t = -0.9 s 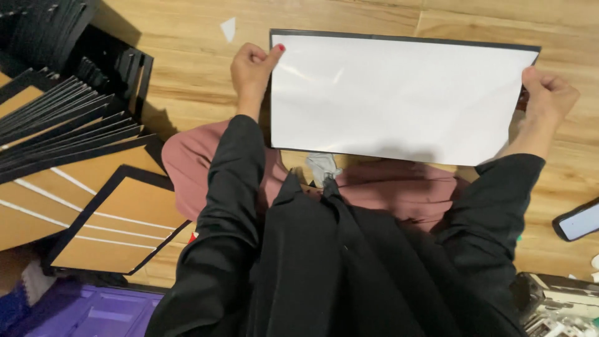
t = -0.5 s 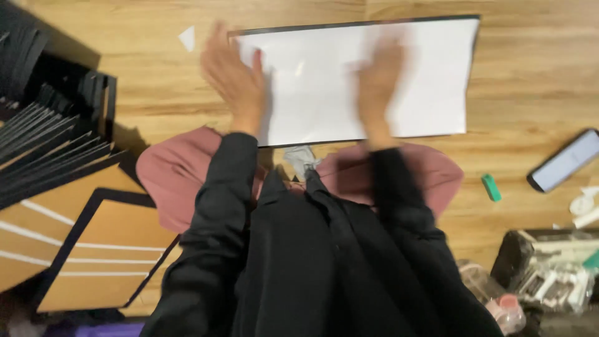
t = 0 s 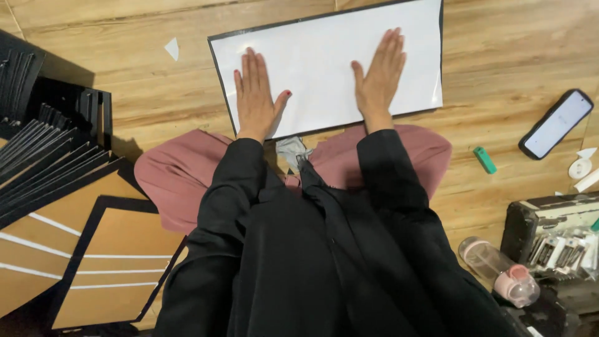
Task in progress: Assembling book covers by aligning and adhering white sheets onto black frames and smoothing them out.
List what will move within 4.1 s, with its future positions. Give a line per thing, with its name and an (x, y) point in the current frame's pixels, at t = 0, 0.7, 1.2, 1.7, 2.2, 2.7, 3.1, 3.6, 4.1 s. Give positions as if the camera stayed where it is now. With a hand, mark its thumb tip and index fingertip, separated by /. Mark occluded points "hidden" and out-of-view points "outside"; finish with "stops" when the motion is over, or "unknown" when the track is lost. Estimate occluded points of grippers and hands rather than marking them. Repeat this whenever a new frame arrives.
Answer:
left hand: (289, 88)/(259, 55) (314, 73)/(308, 43) (228, 77)/(205, 56) (282, 63)/(277, 29) (297, 96)/(300, 59) (242, 68)/(226, 38) (234, 52)/(217, 29) (226, 24)/(213, 1) (227, 24)/(213, 0)
right hand: (354, 57)/(392, 33) (305, 39)/(325, 5) (429, 48)/(459, 40) (286, 107)/(280, 60) (326, 174)/(303, 147) (262, 68)/(255, 29) (288, 168)/(272, 130) (256, 129)/(249, 84) (258, 128)/(261, 84)

